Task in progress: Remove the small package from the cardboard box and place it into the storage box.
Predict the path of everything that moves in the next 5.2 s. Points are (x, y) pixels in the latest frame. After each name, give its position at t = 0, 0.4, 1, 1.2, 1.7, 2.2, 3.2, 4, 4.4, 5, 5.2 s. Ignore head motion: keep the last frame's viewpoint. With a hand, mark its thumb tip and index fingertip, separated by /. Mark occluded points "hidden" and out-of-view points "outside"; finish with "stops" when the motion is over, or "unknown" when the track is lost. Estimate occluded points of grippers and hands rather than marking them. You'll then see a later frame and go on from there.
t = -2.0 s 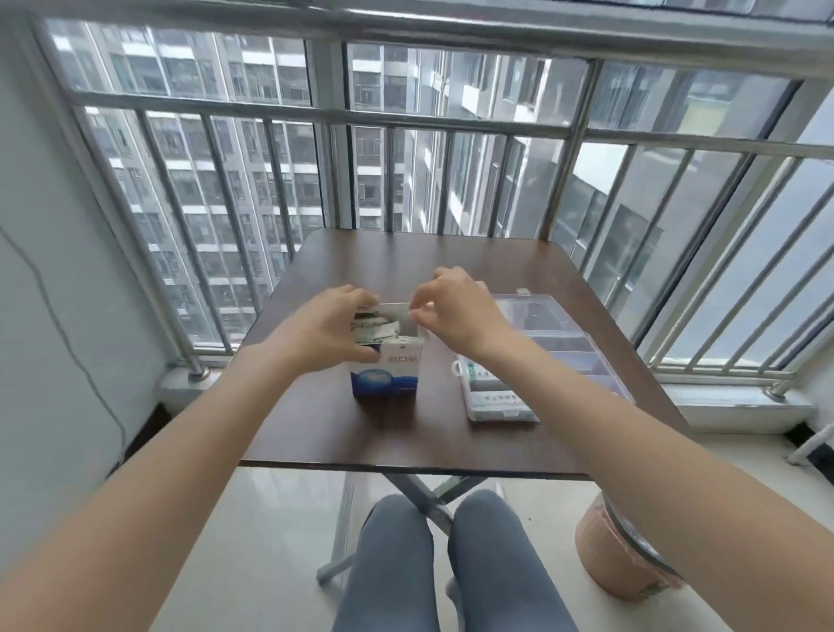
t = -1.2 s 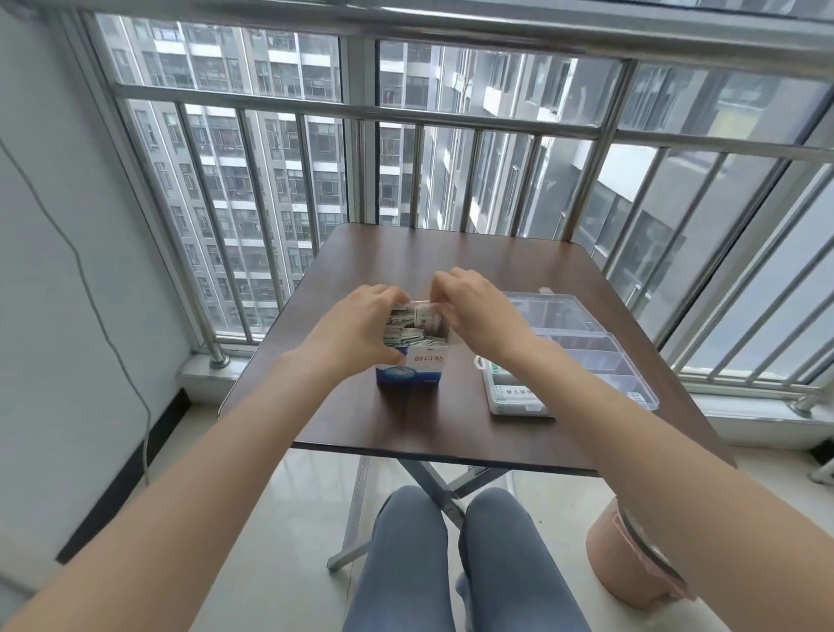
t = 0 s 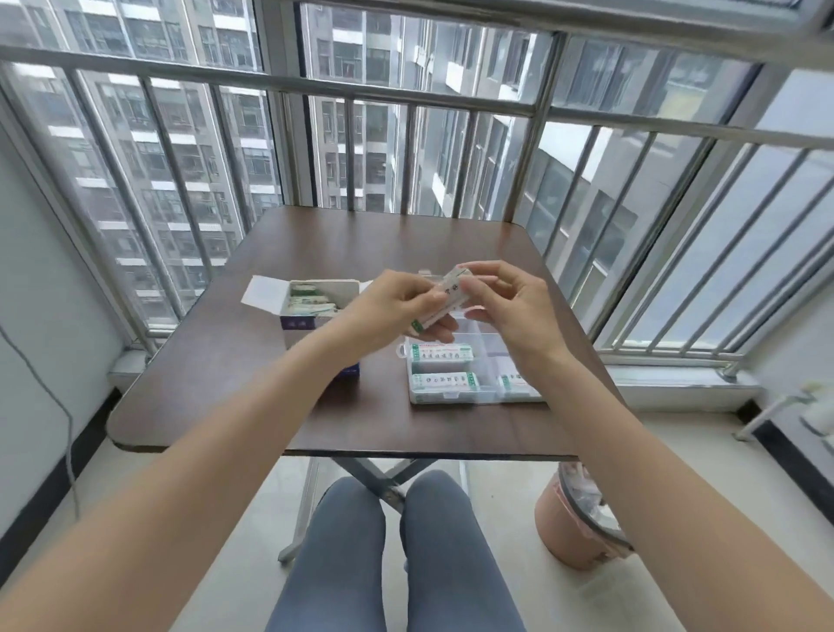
bunch of white and green bandage packets: (440, 301) (493, 311) (483, 323) (490, 327) (507, 329) (480, 319) (510, 331) (517, 340) (521, 339) (510, 332) (511, 331)
white and green bandage packet: hidden hidden hidden hidden hidden (531, 346) (546, 382) (546, 382) (546, 382) hidden hidden
left hand: (442, 296)/(454, 304) (500, 321)/(499, 309) (477, 322)/(484, 322) (485, 326)/(490, 323) (517, 338)/(514, 329) (481, 320)/(483, 317) (520, 335)/(516, 327) (525, 342)/(519, 331) (524, 333)/(521, 330) (506, 338)/(508, 343) (508, 336)/(505, 342)
right hand: (460, 283)/(458, 275) (509, 321)/(518, 303) (551, 362)/(543, 357) (550, 371)/(542, 364) (520, 334)/(527, 327) (548, 341)/(549, 341) (530, 339)/(535, 335) (538, 338)/(539, 325) (543, 337)/(555, 333) (550, 356)/(552, 349) (550, 363)/(550, 358)

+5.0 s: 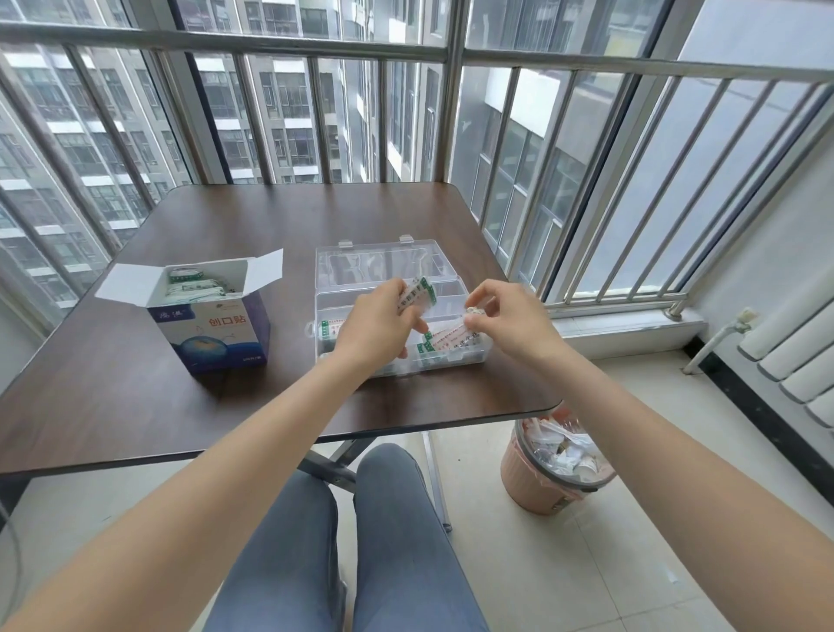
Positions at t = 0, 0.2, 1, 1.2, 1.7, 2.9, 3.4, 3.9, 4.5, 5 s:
bunch of white and green bandage packets: (416, 296) (418, 294) (432, 301) (436, 303) (439, 296) (420, 287) (419, 307) (438, 308) (428, 285) (420, 306)
left hand: (413, 302)/(414, 308) (414, 300)/(412, 307) (425, 306)/(421, 322) (427, 307)/(427, 319) (432, 299)/(425, 311) (439, 295)/(436, 294) (434, 300)/(432, 295) (447, 304)/(449, 295) (443, 314)/(441, 298) (419, 322)/(415, 326)
right hand: (463, 316)/(465, 308) (464, 323)/(464, 318) (463, 330)/(462, 329) (462, 330)/(461, 330) (452, 336)/(449, 333) (453, 290)/(449, 278) (444, 298)/(442, 287) (459, 297)/(461, 291) (467, 302)/(466, 296) (465, 331)/(465, 328)

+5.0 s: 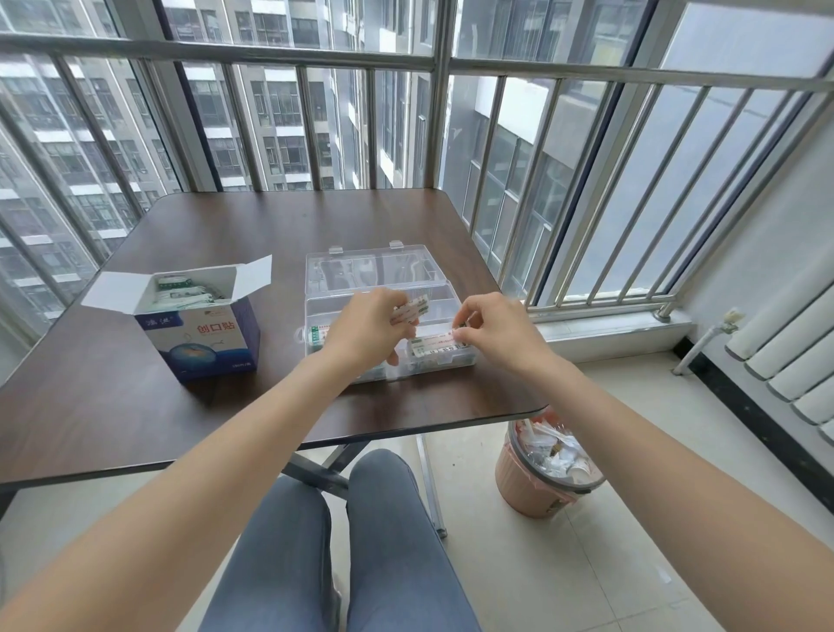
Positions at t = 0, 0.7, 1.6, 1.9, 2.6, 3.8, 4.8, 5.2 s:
bunch of white and green bandage packets: (409, 310) (415, 321) (442, 338) (440, 343) (438, 345) hidden hidden hidden
bunch of white and green bandage packets: hidden hidden hidden hidden hidden hidden (177, 288) (194, 258)
left hand: (409, 326)/(404, 330) (413, 343)/(400, 332) (429, 338)/(429, 336) (424, 341)/(422, 335) (423, 341)/(397, 328) (181, 333)/(183, 269) (178, 340)/(174, 275) (180, 334)/(181, 267)
right hand: (454, 335)/(454, 331) (449, 334)/(454, 330) (455, 333)/(453, 331) (452, 338)/(455, 331) (454, 337)/(456, 330) (223, 277)/(223, 277) (189, 269)/(181, 264) (204, 226)/(210, 224)

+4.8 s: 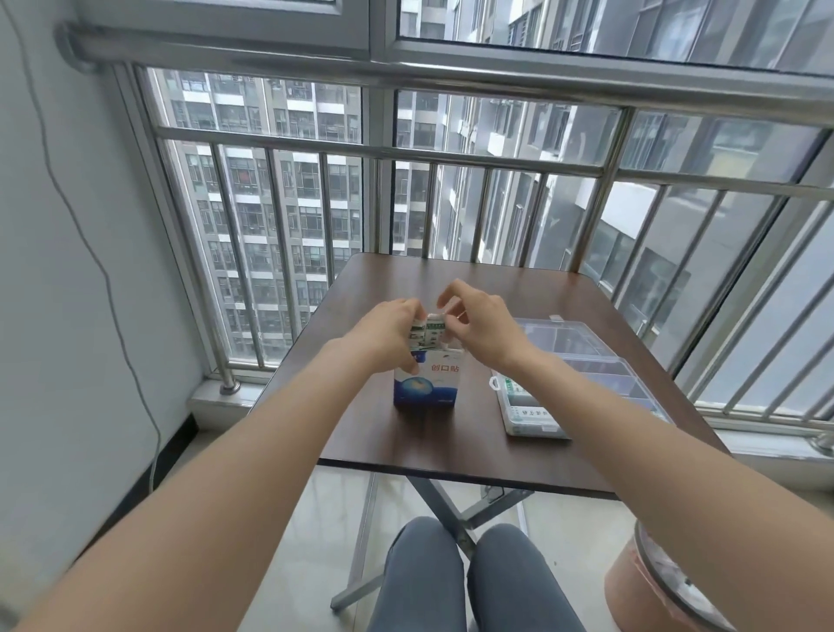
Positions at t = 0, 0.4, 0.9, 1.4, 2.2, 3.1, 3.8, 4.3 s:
bunch of white and green bandage packets: (433, 327) (452, 306) (541, 339) (598, 359) (620, 364) (590, 353) (602, 370) (613, 377)
white and green bandage packet: hidden hidden hidden hidden (651, 389) (642, 394) (625, 417) (628, 414)
left hand: (418, 367)/(420, 317) (417, 364)/(420, 311) (551, 326)/(558, 344) (610, 360)/(617, 358) (635, 379)/(630, 366) (604, 373)/(596, 361) (592, 384)/(592, 380) (603, 398)/(608, 393)
right hand: (446, 314)/(440, 310) (468, 284)/(469, 283) (561, 318)/(560, 307) (616, 360)/(624, 346) (656, 379)/(668, 378) (661, 389)/(657, 387) (637, 408)/(637, 407) (643, 407)/(639, 407)

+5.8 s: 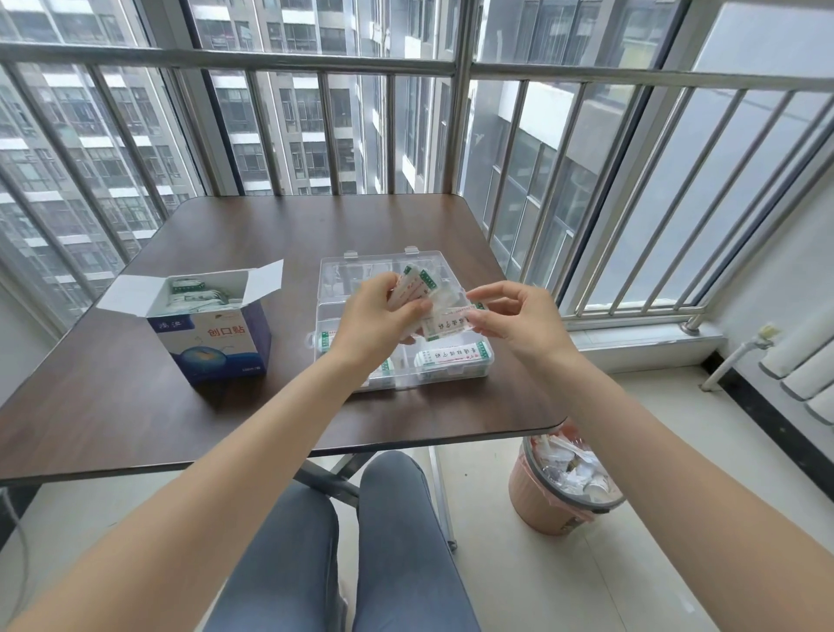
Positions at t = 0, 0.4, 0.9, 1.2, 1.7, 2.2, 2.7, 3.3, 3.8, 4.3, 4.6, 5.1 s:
bunch of white and green bandage packets: (416, 291) (399, 291) (415, 304) (404, 288) (415, 307) (415, 305) (424, 310) (415, 299) (385, 308) (300, 294) (269, 292) (281, 300)
white and green bandage packet: (448, 323) (444, 356) (448, 356) (448, 356) hidden hidden hidden hidden hidden hidden hidden hidden
white and green bandage packet: hidden hidden (436, 321) (444, 309) (445, 354) (448, 354) (446, 354) (441, 355) (440, 358) hidden hidden hidden
white and green bandage packet: hidden hidden hidden hidden hidden hidden hidden hidden hidden (319, 330) (334, 363) (333, 376)
left hand: (427, 302)/(419, 300) (406, 296)/(402, 295) (427, 314)/(423, 315) (421, 292)/(420, 301) (421, 313)/(415, 326) (424, 312)/(415, 324) (432, 320)/(428, 332) (422, 306)/(418, 318) (392, 297)/(394, 315) (304, 306)/(293, 298) (274, 301)/(263, 293) (289, 308)/(279, 302)
right hand: (465, 318)/(467, 300) (463, 343)/(463, 340) (452, 289)/(445, 309) (469, 288)/(464, 304) (460, 346)/(463, 340) (469, 341)/(465, 332) (454, 349)/(453, 343) (452, 348)/(451, 342) (391, 306)/(396, 301) (357, 319)/(357, 310) (362, 350)/(363, 352) (362, 362)/(361, 358)

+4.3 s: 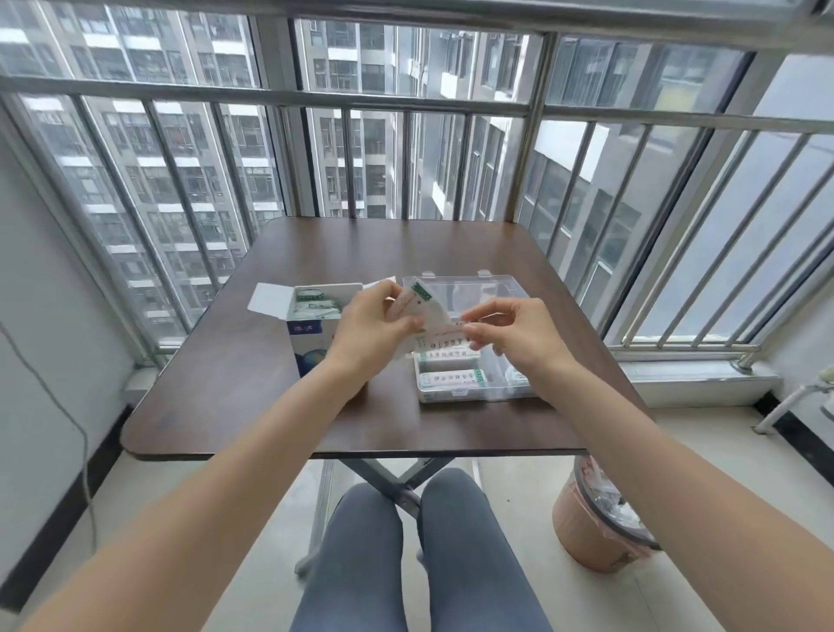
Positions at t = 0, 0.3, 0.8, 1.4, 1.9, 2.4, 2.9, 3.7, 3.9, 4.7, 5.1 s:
bunch of white and green bandage packets: (420, 308) (398, 304) (407, 312) (417, 313) (414, 313) (406, 319) (410, 322) (431, 324) (431, 323) (409, 319) (420, 330)
white and green bandage packet: (442, 340) (444, 372) (442, 383) (450, 383) (450, 383) hidden hidden hidden hidden hidden hidden
white and green bandage packet: hidden hidden hidden hidden (442, 322) (445, 376) (452, 379) (452, 379) (452, 379) hidden hidden
white and green bandage packet: hidden hidden hidden hidden hidden hidden hidden (430, 351) (431, 354) (447, 376) (450, 380)
left hand: (421, 319)/(414, 311) (399, 312)/(395, 305) (413, 319)/(406, 314) (428, 314)/(421, 311) (424, 310)/(418, 320) (405, 313)/(408, 323) (418, 321)/(411, 324) (445, 329)/(442, 322) (450, 332)/(439, 322) (417, 319)/(416, 321) (435, 331)/(426, 331)
right hand: (466, 334)/(465, 325) (461, 363)/(463, 364) (460, 374)/(460, 370) (441, 311)/(449, 314) (466, 305)/(465, 314) (459, 371)/(456, 368) (447, 356)/(450, 360) (450, 333)/(452, 326) (453, 335)/(454, 328) (463, 370)/(467, 370) (442, 326)/(444, 330)

